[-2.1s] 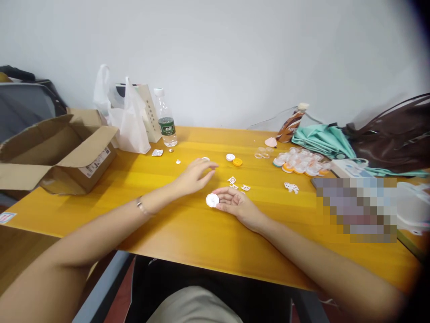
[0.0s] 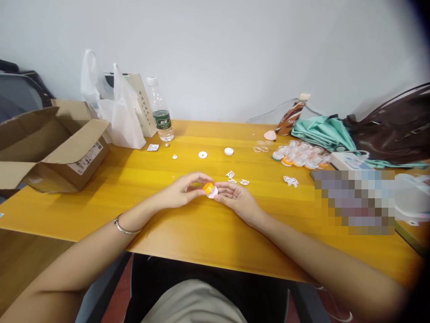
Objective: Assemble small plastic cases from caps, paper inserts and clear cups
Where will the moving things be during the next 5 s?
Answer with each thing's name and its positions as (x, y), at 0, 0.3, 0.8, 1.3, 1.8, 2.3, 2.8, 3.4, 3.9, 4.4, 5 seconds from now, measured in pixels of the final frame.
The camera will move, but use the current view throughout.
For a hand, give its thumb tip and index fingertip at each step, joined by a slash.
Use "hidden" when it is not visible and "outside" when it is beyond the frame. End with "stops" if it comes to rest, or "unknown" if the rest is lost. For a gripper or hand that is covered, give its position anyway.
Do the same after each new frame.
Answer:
orange round cap: (208, 188) (210, 192) (210, 193) (210, 194) (209, 191) (209, 192) (209, 194) (199, 187) (199, 193) hidden hidden
left hand: (205, 192)/(212, 182) (207, 197)/(218, 189) (207, 198)/(218, 189) (209, 200)/(216, 188) (213, 197)/(214, 190) (210, 200)/(212, 191) (211, 202)/(212, 193) (201, 194)/(205, 184) (208, 195)/(211, 189) (212, 196)/(211, 196) (207, 197)/(209, 196)

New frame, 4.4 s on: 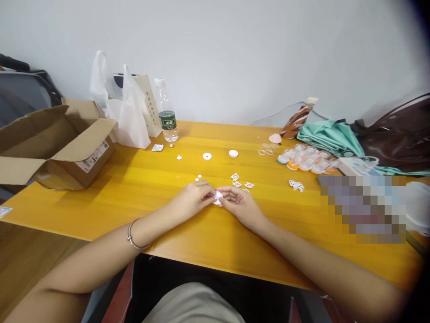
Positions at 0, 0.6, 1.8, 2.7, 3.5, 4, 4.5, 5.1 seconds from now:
orange round cap: hidden hidden hidden (202, 195) (203, 191) (203, 191) (210, 187) (216, 195)
left hand: (217, 199)/(215, 198) (212, 199)/(214, 198) (214, 199)/(217, 199) (213, 197)/(214, 199) (214, 196)/(207, 184) (203, 197)/(209, 189) (209, 194)/(213, 184) (213, 200)/(221, 191)

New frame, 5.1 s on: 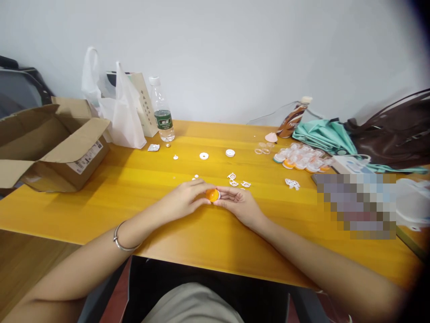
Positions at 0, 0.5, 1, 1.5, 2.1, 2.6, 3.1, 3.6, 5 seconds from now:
white round plastic base: (217, 196) (217, 200) hidden hidden hidden hidden (201, 202) stops
orange round cap: (212, 195) (213, 197) (212, 196) (201, 196) stops
printed paper insert: (294, 185) (294, 185) (294, 185) (294, 185) (283, 186) (262, 184) (247, 189) (222, 195) (223, 197)
printed paper insert: (288, 181) (288, 181) (288, 181) (282, 182) (277, 183) (258, 181) (247, 186) (256, 182) (256, 182)
printed paper insert: (233, 183) (233, 183) (233, 183) (233, 183) (233, 183) (234, 184) (219, 178) (213, 179) (220, 194)
left hand: (209, 200)/(217, 191) (210, 202)/(217, 192) (216, 206)/(222, 191) (200, 203)/(210, 196) (209, 203)/(213, 188) (235, 188)/(236, 185) (220, 179)/(215, 181) (215, 181)/(218, 175) (224, 197)/(228, 193)
right hand: (215, 204)/(213, 190) (215, 204)/(212, 192) (219, 200)/(218, 188) (271, 170)/(273, 171) (274, 182)/(274, 181) (256, 182)/(257, 181) (244, 177)/(245, 177) (226, 197)/(220, 189) (228, 195)/(231, 182)

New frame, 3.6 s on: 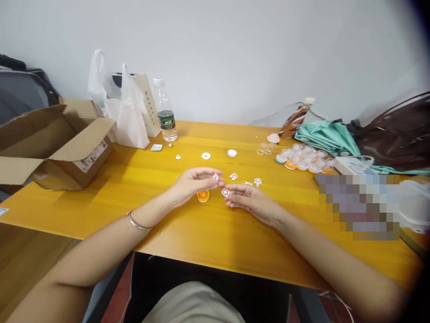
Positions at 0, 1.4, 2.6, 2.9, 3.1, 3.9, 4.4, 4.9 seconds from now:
printed paper insert: (226, 193) (227, 194) (228, 192) (227, 195) (224, 191) (244, 171) (227, 192) (227, 194)
printed paper insert: (216, 178) (223, 192) (224, 191) (223, 193) (228, 189) (243, 172) (227, 192) (227, 194)
printed paper insert: (233, 177) (233, 177) (233, 177) (233, 177) (233, 177) (228, 184) (223, 190) (221, 193)
left hand: (218, 180)/(221, 174) (227, 196)/(231, 192) (228, 194)/(227, 191) (225, 195)/(225, 194) (222, 194)/(225, 195) (235, 178)/(232, 178) (226, 196)/(224, 192) (223, 196)/(229, 191)
right hand: (229, 196)/(222, 188) (231, 194)/(233, 181) (231, 198)/(234, 186) (230, 199)/(231, 192) (229, 195)/(229, 191) (244, 177)/(246, 170) (230, 198)/(228, 189) (230, 198)/(228, 191)

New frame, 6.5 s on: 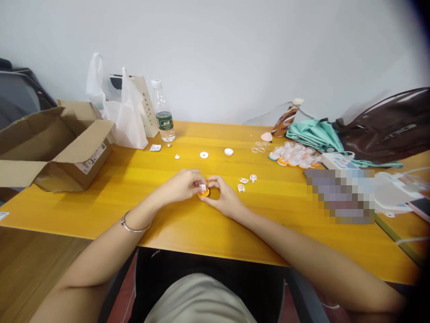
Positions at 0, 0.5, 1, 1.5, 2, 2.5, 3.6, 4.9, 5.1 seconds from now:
orange round cap: (204, 193) (206, 193) (208, 195) (215, 188) (220, 185) (255, 173) (223, 187) stops
printed paper insert: (202, 188) (205, 189) (205, 190) (216, 181) (221, 178) (243, 176) (218, 182) stops
clear plastic cup: (262, 147) (262, 147) (262, 147) (262, 147) (262, 147) hidden (212, 170) (217, 181) (217, 179)
left hand: (203, 189)/(207, 189) (205, 189)/(208, 193) (206, 194)/(210, 189) (207, 181)/(207, 175) (213, 176)/(213, 172) (268, 148)/(273, 140) (216, 177)/(218, 167) (215, 182)/(224, 178) (216, 182)/(222, 166)
right hand: (203, 198)/(207, 183) (203, 197)/(204, 190) (204, 198)/(204, 190) (212, 193)/(213, 184) (218, 186)/(217, 179) (234, 186)/(231, 173) (216, 192)/(215, 185) (214, 195)/(213, 190) (214, 194)/(215, 187)

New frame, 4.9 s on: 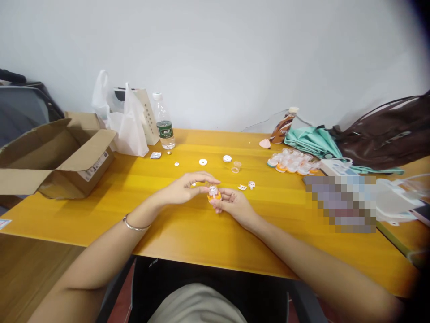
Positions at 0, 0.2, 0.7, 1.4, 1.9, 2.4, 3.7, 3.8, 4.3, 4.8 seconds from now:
left hand: (211, 190)/(220, 185) (212, 190)/(218, 174) (214, 193)/(218, 185) (215, 195)/(214, 190) (212, 193)/(218, 187) (212, 194)/(219, 189) (213, 194)/(220, 184) (214, 193)/(221, 184) (213, 196)/(224, 186) (216, 197)/(221, 174)

